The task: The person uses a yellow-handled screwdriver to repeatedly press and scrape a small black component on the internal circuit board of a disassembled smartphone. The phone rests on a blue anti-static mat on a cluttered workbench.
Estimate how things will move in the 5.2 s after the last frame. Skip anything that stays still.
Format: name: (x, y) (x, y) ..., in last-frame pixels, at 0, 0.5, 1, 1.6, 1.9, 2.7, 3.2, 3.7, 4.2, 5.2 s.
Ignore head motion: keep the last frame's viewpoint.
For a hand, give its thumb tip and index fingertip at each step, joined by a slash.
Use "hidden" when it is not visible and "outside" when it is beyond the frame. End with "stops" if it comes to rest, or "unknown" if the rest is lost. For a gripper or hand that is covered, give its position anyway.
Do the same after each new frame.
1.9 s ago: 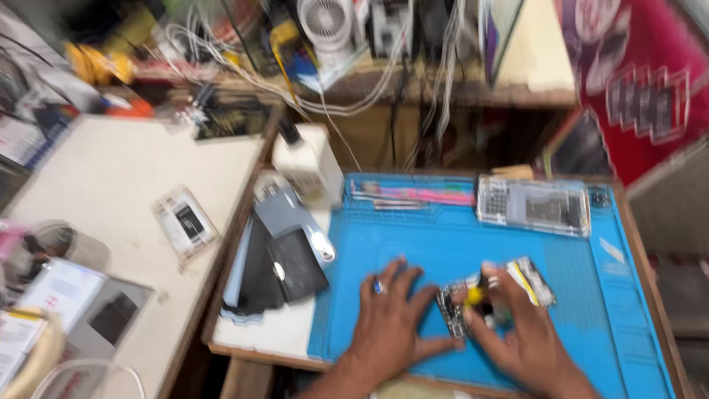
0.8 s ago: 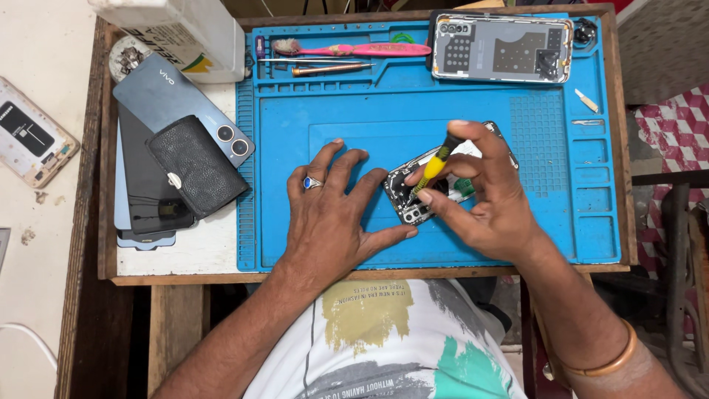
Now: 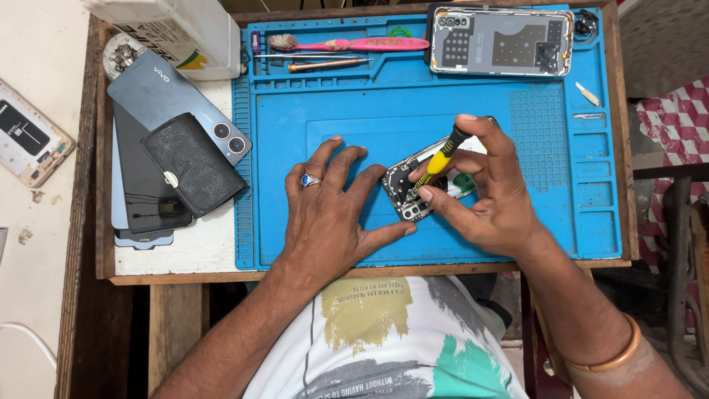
yellow and black screwdriver: (439, 162) (445, 164) (432, 187) (454, 164) (464, 161) (491, 160) (519, 143) (476, 168) (470, 170) (436, 182)
right hand: (424, 193)/(459, 119) (429, 198)/(468, 121) (414, 213)/(453, 154) (433, 194)/(474, 128) (444, 198)/(485, 120) (464, 194)/(532, 116) (483, 174)/(577, 94) (452, 200)/(505, 120) (448, 200)/(496, 129) (425, 208)/(446, 146)

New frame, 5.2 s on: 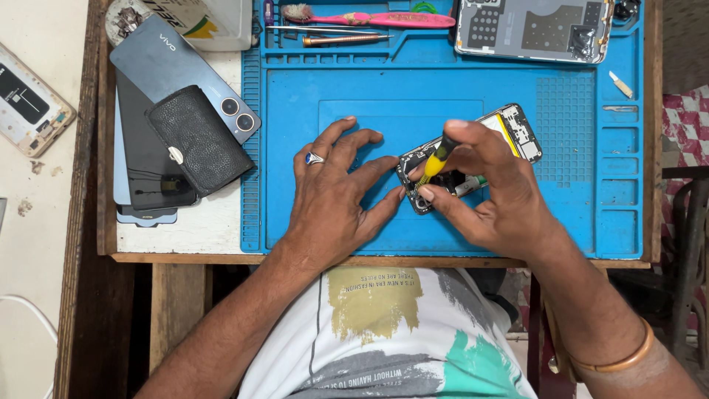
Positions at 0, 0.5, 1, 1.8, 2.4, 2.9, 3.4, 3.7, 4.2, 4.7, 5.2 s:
yellow and black screwdriver: (435, 163) (435, 166) (433, 168) (432, 169) (427, 167) (426, 173) (420, 177) (430, 162) (431, 158) (432, 155) (419, 163)
left hand: (400, 196)/(396, 165) (393, 193)/(392, 169) (386, 190)/(392, 169) (384, 191)/(390, 170) (382, 188)/(386, 166) stops
right hand: (424, 191)/(448, 125) (421, 197)/(449, 130) (423, 196)/(446, 131) (418, 203)/(445, 131) (415, 199)/(436, 131) (401, 208)/(439, 150) (409, 201)/(428, 155) (409, 197)/(449, 128) (417, 194)/(447, 115) (418, 189)/(450, 112) (410, 195)/(430, 133)

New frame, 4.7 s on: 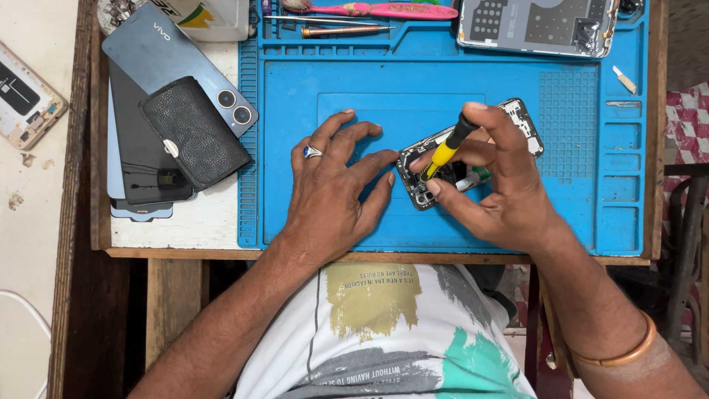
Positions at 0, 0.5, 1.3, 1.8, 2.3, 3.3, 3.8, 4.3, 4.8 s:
yellow and black screwdriver: (444, 152) (431, 161) (420, 152) (421, 135) (410, 117) (408, 108) (411, 110) (408, 108) (408, 105)
right hand: (428, 187)/(466, 108) (420, 193)/(444, 130) (409, 184)/(435, 124) (400, 151)/(425, 99) (403, 140)/(418, 88) (399, 132)/(415, 78) (398, 139)/(419, 80) (398, 134)/(416, 81) (402, 131)/(416, 76)

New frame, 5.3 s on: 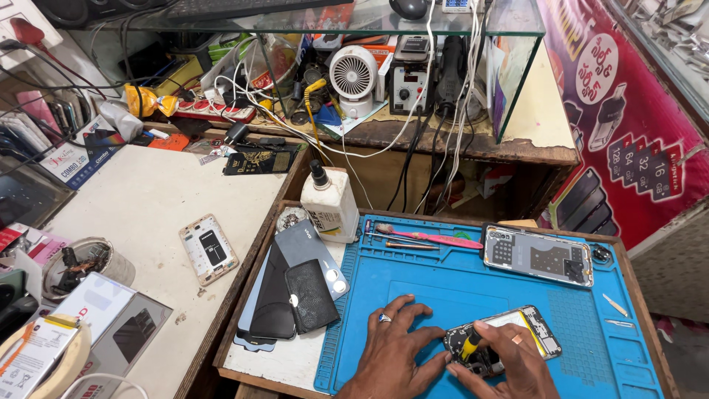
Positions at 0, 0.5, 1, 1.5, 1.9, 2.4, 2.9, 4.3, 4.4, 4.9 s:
yellow and black screwdriver: (470, 346) (468, 344) (467, 343) (473, 334) (479, 300) (487, 298) (490, 292) (472, 289) (470, 289) (469, 297)
left hand: (445, 361)/(440, 339) (447, 356)/(440, 339) (444, 357)/(438, 338) (439, 345)/(441, 328) (438, 325)/(440, 310) (438, 322)/(441, 311) (440, 315)/(441, 302) stops
right hand: (454, 368)/(477, 320) (460, 364)/(474, 317) (458, 364)/(473, 321) (467, 362)/(485, 311) (470, 328)/(493, 269) (474, 323)/(501, 267) (477, 318)/(507, 264) (456, 313)/(483, 266) (457, 312)/(482, 269) (454, 322)/(470, 274)

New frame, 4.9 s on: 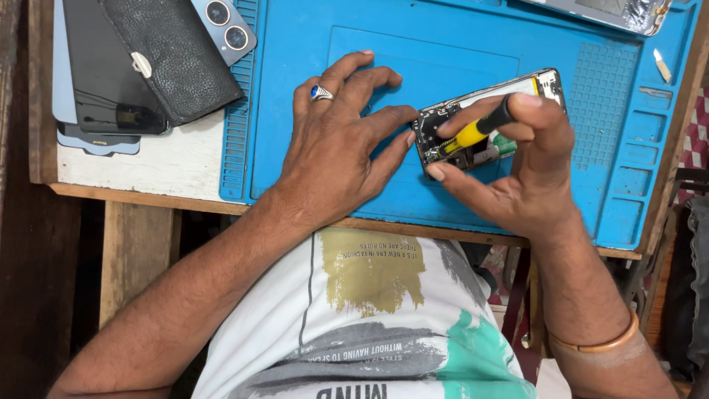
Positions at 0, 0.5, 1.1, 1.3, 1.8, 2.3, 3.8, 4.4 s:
yellow and black screwdriver: (472, 134) (471, 127) (468, 124) (469, 122) (471, 127) (462, 145) stops
left hand: (408, 141)/(410, 121) (404, 144)/(406, 124) (404, 145)/(406, 126) (402, 145)/(405, 127) (402, 148)/(405, 130) (404, 149)/(407, 130) (403, 153)/(406, 132) (405, 155)/(406, 135)
right hand: (432, 165)/(498, 98) (447, 155)/(502, 80) (441, 160)/(503, 80) (427, 155)/(514, 73) (438, 159)/(517, 78) (433, 165)/(493, 114) (443, 166)/(492, 106) (431, 171)/(498, 106)

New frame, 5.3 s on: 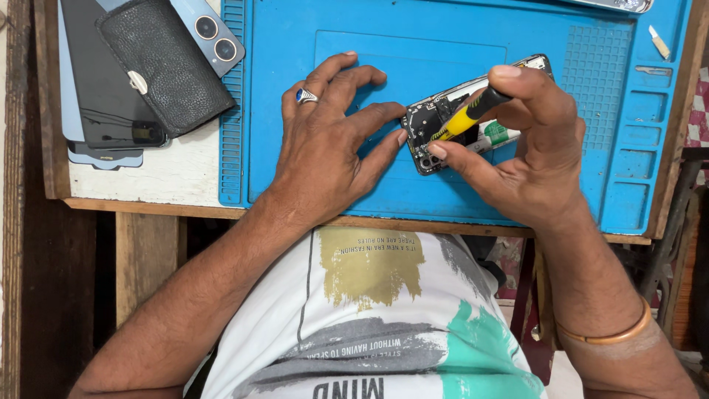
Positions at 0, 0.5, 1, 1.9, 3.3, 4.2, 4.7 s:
yellow and black screwdriver: (461, 121) (458, 120) (457, 113) (488, 92) (460, 124) stops
right hand: (436, 145)/(497, 77) (434, 148)/(489, 72) (434, 143)/(494, 50) (458, 130)/(547, 29) (432, 151)/(498, 84) (435, 146)/(499, 66) (432, 155)/(497, 76)

